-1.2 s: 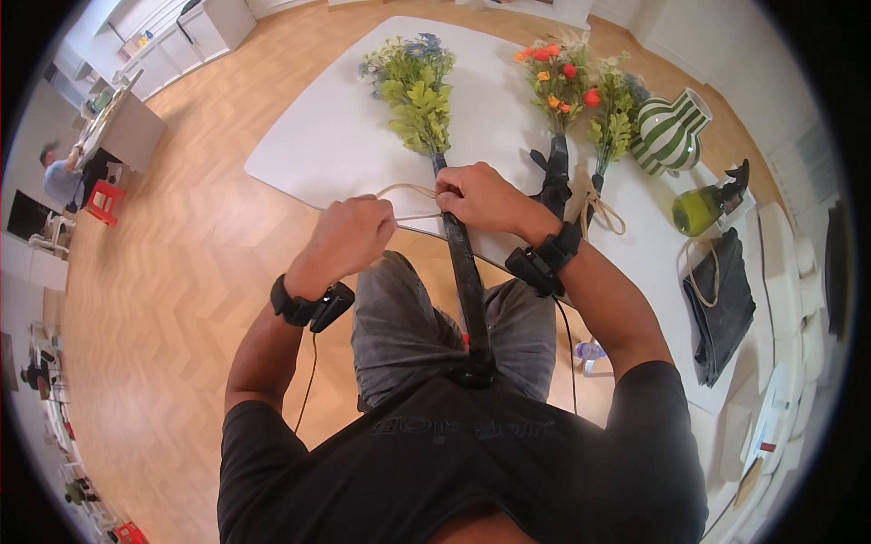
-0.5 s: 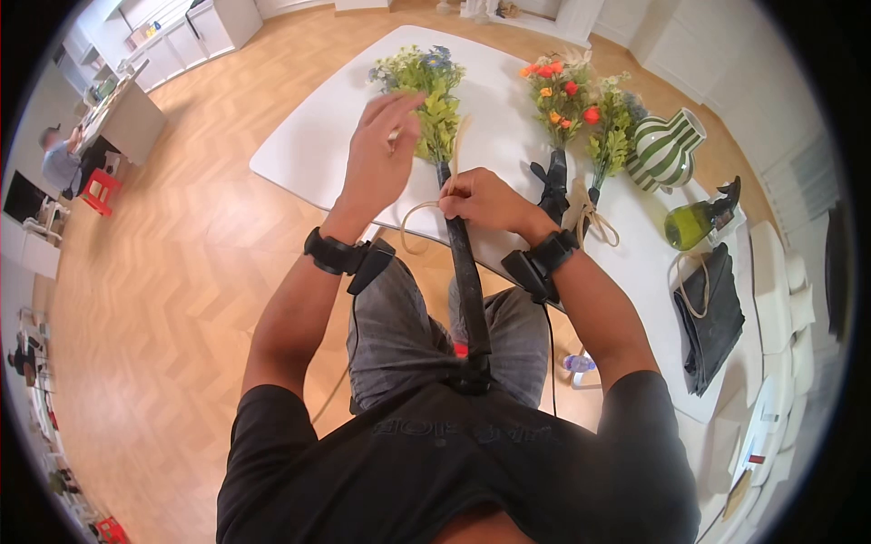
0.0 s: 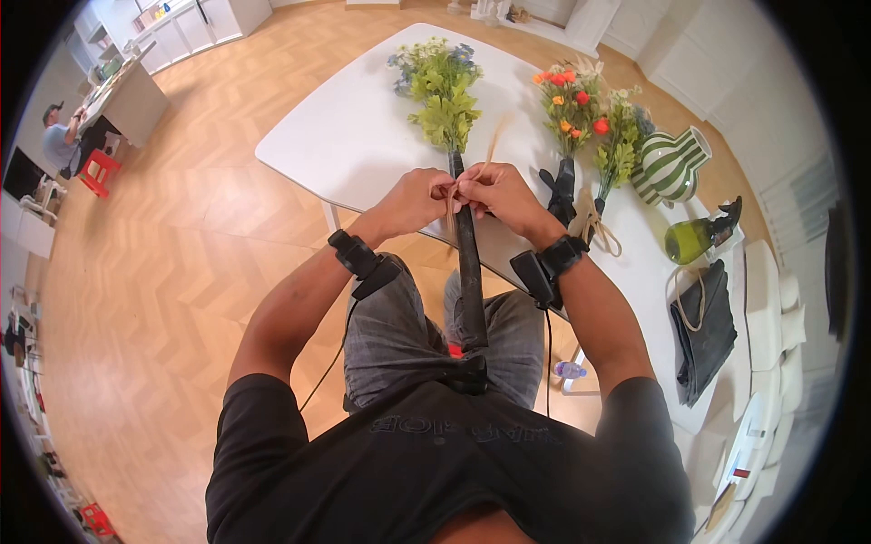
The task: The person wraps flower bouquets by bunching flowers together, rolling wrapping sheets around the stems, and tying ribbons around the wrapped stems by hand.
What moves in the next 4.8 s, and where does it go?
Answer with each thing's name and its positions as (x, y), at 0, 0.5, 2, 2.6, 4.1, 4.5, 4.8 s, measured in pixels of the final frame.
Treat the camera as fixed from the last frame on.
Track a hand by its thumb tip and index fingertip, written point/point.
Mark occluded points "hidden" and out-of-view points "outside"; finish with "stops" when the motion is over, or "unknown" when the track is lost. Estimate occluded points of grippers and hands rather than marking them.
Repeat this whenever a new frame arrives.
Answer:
left hand: (457, 205)/(452, 204) (444, 197)/(440, 199) (434, 173)/(443, 171) (423, 167)/(431, 164) (407, 167)/(412, 163) (413, 180)/(431, 153) (415, 186)/(430, 159)
right hand: (460, 188)/(456, 191) (456, 192)/(455, 196) (454, 196)/(463, 187) (464, 212)/(477, 204) (484, 204)/(489, 201) (486, 200)/(484, 194) (475, 223)/(471, 209)

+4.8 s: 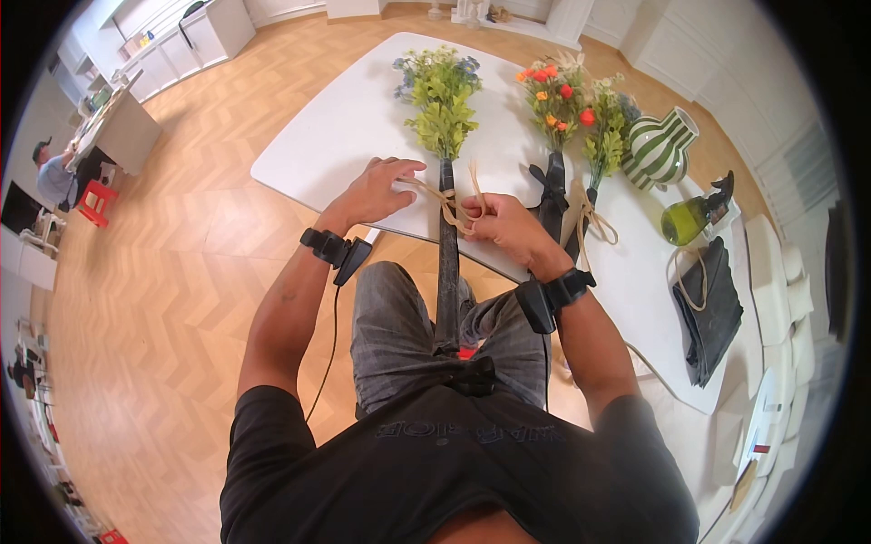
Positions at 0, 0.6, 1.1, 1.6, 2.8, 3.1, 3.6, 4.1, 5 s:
left hand: (408, 192)/(420, 165) (415, 199)/(425, 176) (429, 199)/(433, 182) (430, 201)/(430, 201) (455, 174)/(460, 171) (442, 192)/(446, 194) (448, 206)/(446, 201) (445, 203)/(440, 201) (437, 192)/(438, 192)
right hand: (470, 223)/(465, 210) (466, 225)/(450, 211) (463, 205)/(456, 205) (460, 193)/(454, 199) (450, 196)/(448, 199) (456, 194)/(450, 195) (457, 200)/(454, 202) (459, 201)/(459, 195) (460, 203)/(474, 195)

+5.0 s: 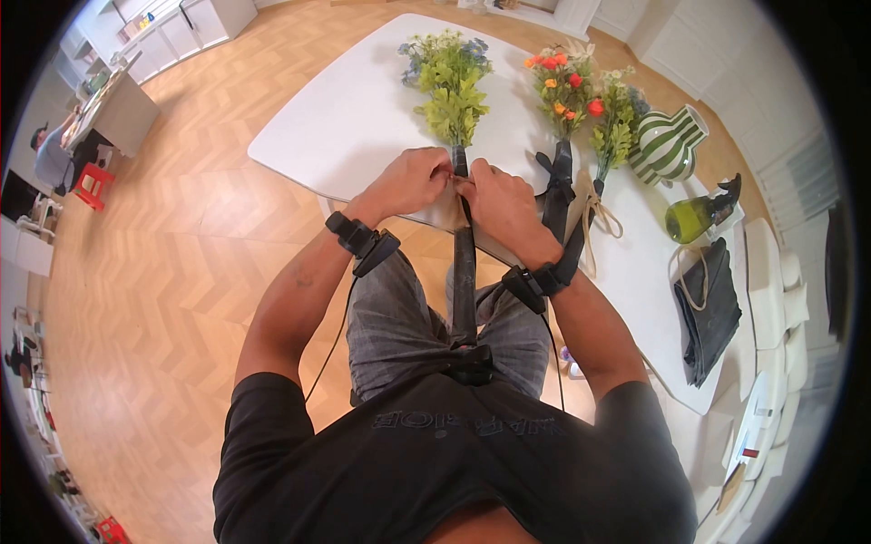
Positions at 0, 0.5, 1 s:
left hand: (442, 176)/(443, 176) (432, 162)/(428, 160) (433, 163)/(436, 159)
right hand: (465, 188)/(480, 180) (470, 208)/(485, 204) (473, 210)/(489, 212)

